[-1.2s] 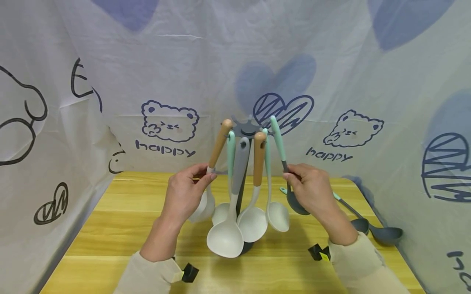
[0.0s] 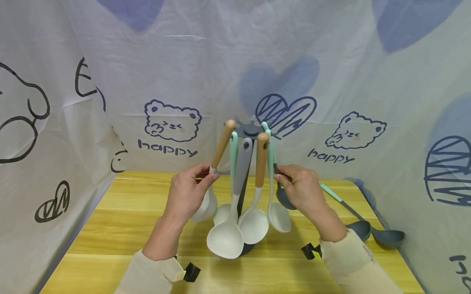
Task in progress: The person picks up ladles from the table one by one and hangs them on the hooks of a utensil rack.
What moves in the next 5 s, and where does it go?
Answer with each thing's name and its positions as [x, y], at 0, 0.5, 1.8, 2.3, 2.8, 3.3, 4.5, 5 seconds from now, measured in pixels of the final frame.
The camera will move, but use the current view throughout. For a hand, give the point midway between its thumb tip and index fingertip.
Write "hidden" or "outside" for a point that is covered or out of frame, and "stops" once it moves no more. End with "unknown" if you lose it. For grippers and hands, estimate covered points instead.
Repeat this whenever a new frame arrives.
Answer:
dark ladle with mint handle: [276, 168] [269, 169] hidden hidden hidden hidden [254, 171] [255, 172]
white ladle with mint handle: [272, 184] [272, 184] [272, 184] [272, 185] [270, 185] [266, 188] [260, 194] [256, 197]
left hand: [216, 171] [216, 170] [239, 185] [246, 185] [244, 184] [240, 186] [237, 181] [236, 182]
right hand: [270, 172] [264, 171] [268, 179] [267, 179] [264, 180] [261, 183] [255, 189] [250, 192]

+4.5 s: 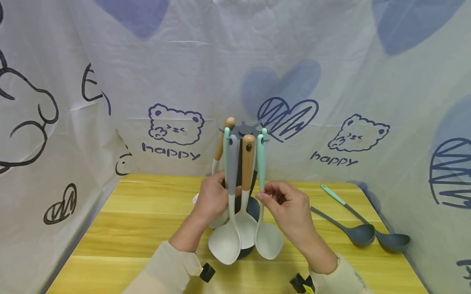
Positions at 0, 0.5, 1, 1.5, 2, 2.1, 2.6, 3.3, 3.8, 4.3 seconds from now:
dark ladle with mint handle: [256, 173] [257, 174] [259, 175] [257, 177] [256, 179] [255, 179] [256, 180] [256, 183] [255, 188] [253, 186]
white ladle with mint handle: [262, 196] [258, 199] [253, 201] [250, 205] [247, 206] [246, 205] [248, 203] [249, 207] [242, 209] [237, 203]
right hand: [257, 191] [252, 194] [248, 196] [246, 201] [248, 199] [253, 194] [260, 191] [261, 192] [263, 193] [265, 193]

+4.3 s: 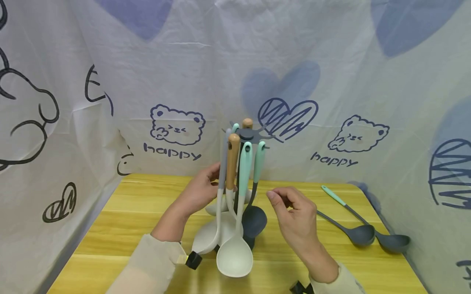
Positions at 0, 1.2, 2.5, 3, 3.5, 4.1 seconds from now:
dark ladle with mint handle: [330, 220] [330, 220] [327, 216] [327, 216] [316, 196] [294, 182]
left hand: [234, 176] [219, 176] stops
right hand: [265, 192] [291, 188] [313, 210] [313, 211] [306, 192] [288, 181]

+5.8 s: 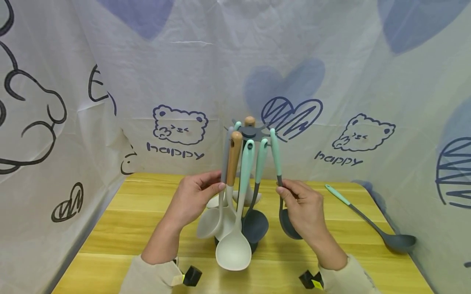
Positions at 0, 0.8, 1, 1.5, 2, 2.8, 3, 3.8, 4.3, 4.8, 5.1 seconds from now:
dark ladle with mint handle: [280, 184] [272, 184] [270, 184] stops
right hand: [274, 184] [266, 185] [263, 185] [260, 186] [260, 186] [285, 181] [295, 183] [331, 197] [346, 206] [347, 209] [349, 209]

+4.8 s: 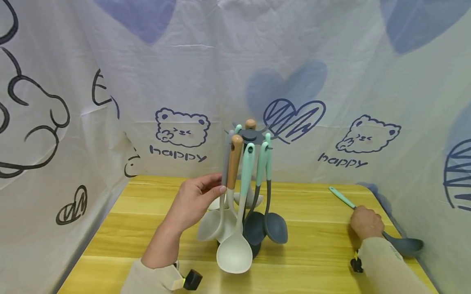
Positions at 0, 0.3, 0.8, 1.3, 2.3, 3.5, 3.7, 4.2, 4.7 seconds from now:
dark ladle with mint handle: [369, 220] [368, 220] [351, 212] [309, 181] [286, 169] [275, 172] [274, 173] stops
right hand: [351, 212] [353, 211] [335, 205] [301, 175] [279, 167] [270, 171] stops

